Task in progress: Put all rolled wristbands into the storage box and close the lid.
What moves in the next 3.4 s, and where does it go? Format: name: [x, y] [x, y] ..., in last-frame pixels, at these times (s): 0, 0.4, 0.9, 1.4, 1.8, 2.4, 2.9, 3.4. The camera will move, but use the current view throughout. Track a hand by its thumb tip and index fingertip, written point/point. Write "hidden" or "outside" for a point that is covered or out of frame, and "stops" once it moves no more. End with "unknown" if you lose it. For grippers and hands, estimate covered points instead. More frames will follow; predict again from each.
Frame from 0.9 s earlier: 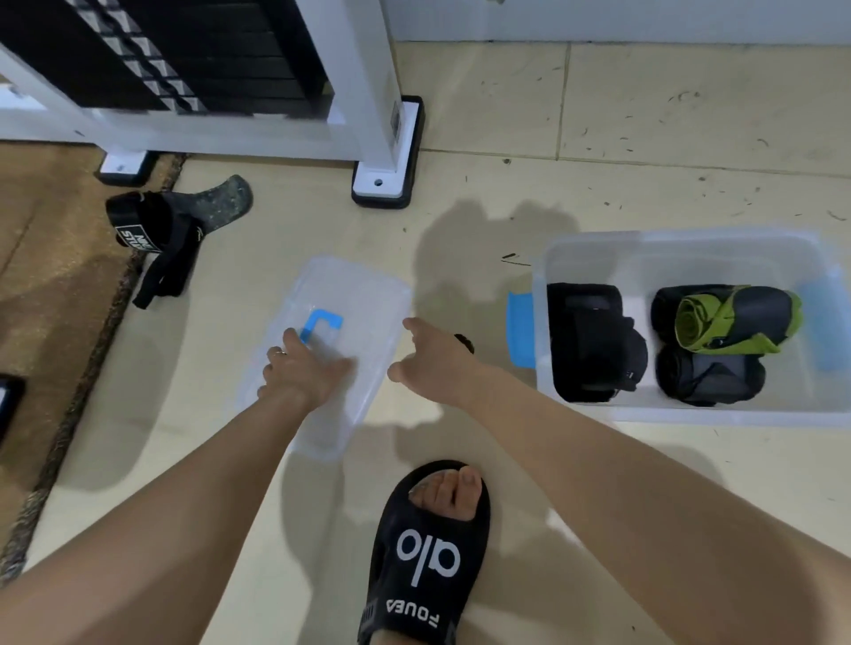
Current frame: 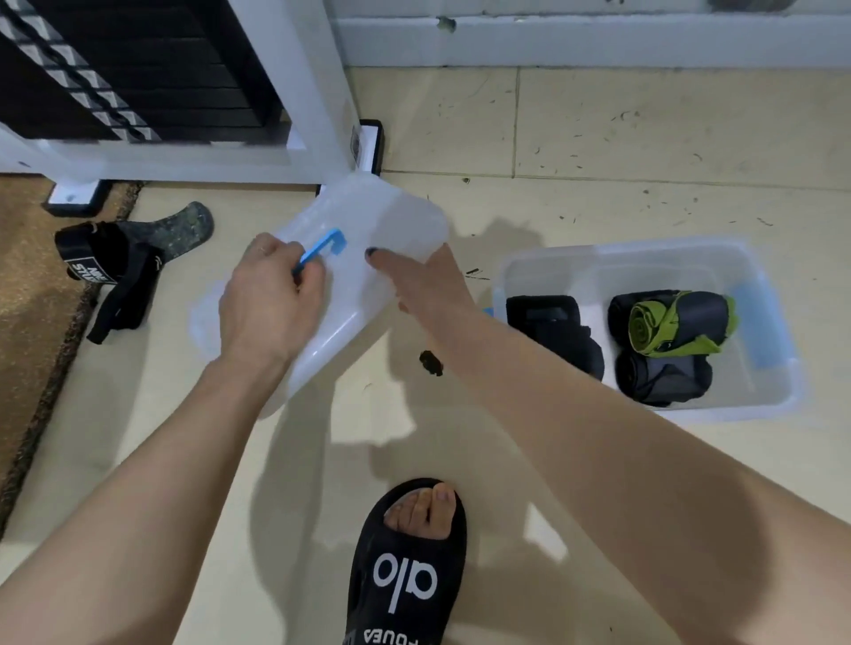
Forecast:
translucent lid with blue handle: [323, 283] [590, 262] [644, 325] [635, 328] [632, 329] [630, 331] [631, 330] [634, 316]
left hand: [302, 259]/[294, 295] [625, 231]/[581, 244] [651, 324]/[634, 290] [578, 333]/[518, 268] [544, 317]/[486, 271] [523, 314]/[484, 321] [507, 320]/[492, 322] [507, 288]/[491, 286]
right hand: [365, 251]/[393, 234] [760, 215]/[746, 184] [810, 339]/[782, 317] [782, 344]/[780, 318] [791, 330]/[782, 306] [782, 322]/[781, 335] [785, 319]/[782, 312] [790, 331]/[778, 325]

